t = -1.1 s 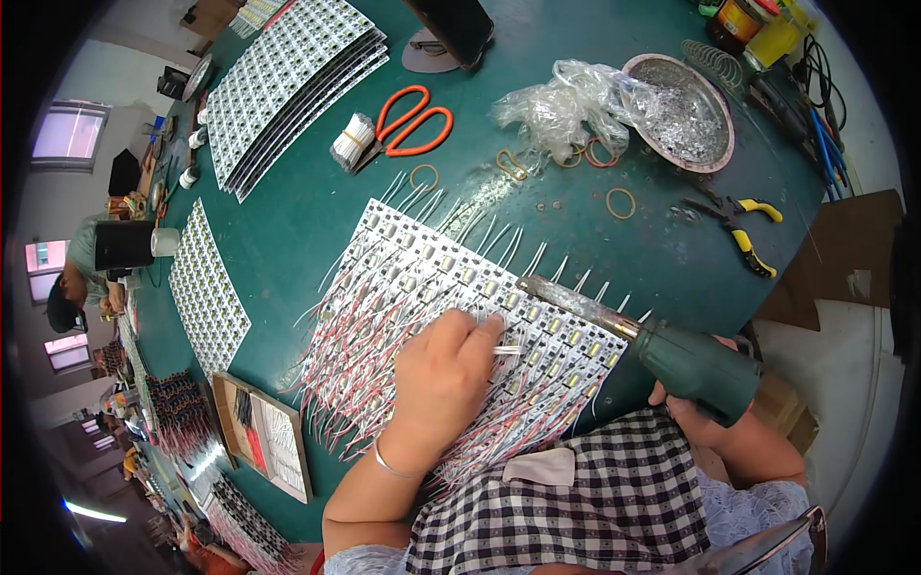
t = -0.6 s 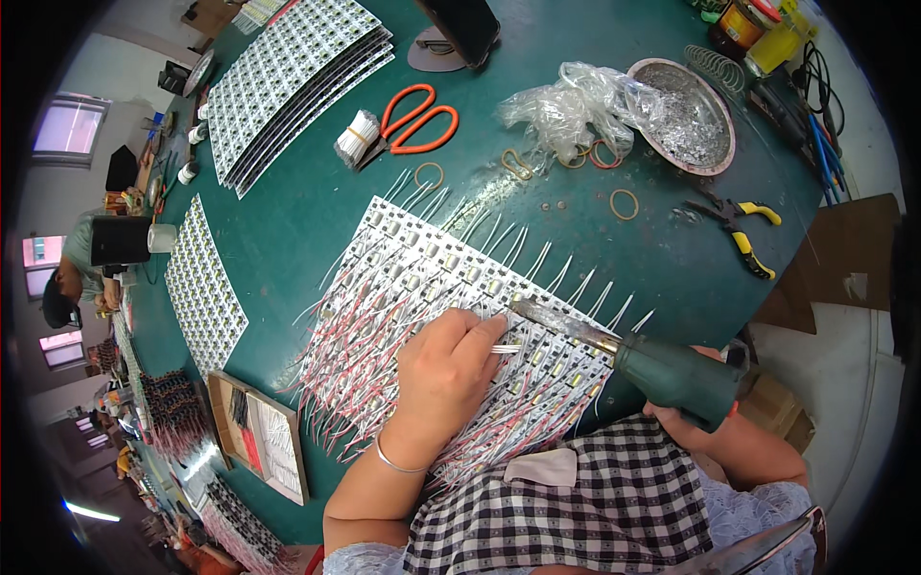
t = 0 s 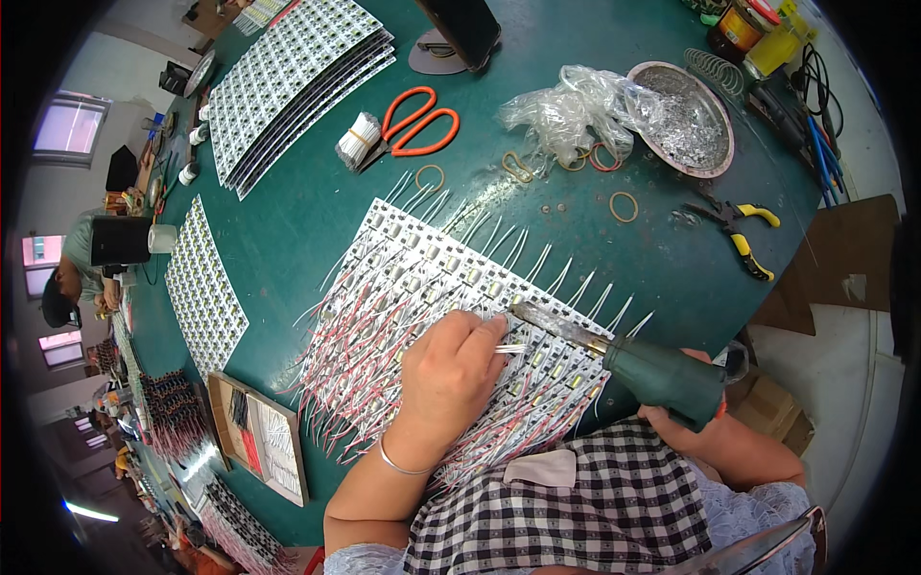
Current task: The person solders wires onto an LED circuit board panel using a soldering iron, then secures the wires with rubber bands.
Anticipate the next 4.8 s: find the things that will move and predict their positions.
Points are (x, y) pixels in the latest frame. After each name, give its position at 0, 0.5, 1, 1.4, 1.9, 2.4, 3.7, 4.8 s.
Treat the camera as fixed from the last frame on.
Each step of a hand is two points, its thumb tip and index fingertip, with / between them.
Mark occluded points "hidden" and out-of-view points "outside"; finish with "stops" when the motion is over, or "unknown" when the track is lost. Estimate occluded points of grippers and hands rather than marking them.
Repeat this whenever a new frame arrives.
soldering iron with green handle: (627, 361) (622, 367) (644, 356) (668, 359) (644, 372) (639, 375) (672, 390) (664, 392)
small bunch of white wires: (505, 349) (505, 348) (502, 351) (504, 402) (521, 361) (519, 353) (542, 369) (540, 366)
left hand: (488, 349)/(501, 325) (492, 348)/(503, 325) (482, 351)/(498, 327) (478, 383)/(495, 352) (502, 359)/(520, 336) (498, 352)/(515, 331) (514, 368)/(535, 352) (516, 368)/(535, 350)
right hand: (639, 411)/(634, 387) (631, 416)/(623, 389) (648, 411)/(640, 379) (670, 414)/(667, 369) (650, 421)/(648, 400) (651, 420)/(645, 386) (675, 435)/(674, 407) (660, 427)/(655, 402)

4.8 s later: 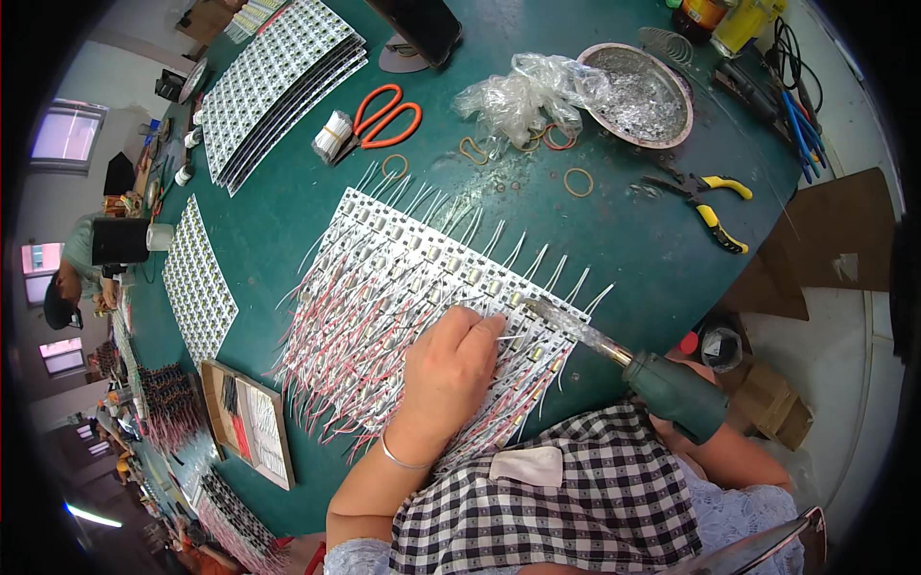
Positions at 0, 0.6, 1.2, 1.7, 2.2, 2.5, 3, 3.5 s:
soldering iron with green handle: (636, 367) (645, 375) (629, 380) (652, 372) (667, 373) (655, 385) (644, 385) (670, 376)
small bunch of white wires: (505, 339) (524, 353) (522, 348) (521, 349) (543, 375) (545, 363) stops
left hand: (482, 342)/(499, 323) (502, 352)/(521, 330) (497, 347)/(520, 332) (494, 348)/(516, 333) (516, 373)/(540, 351) (525, 358)/(543, 339) stops
right hand: (635, 403)/(627, 377) (654, 421)/(642, 391) (633, 415)/(623, 391) (652, 415)/(642, 391) (671, 419)/(662, 390) (656, 439)/(660, 403) (647, 429)/(643, 405) (668, 412)/(660, 397)

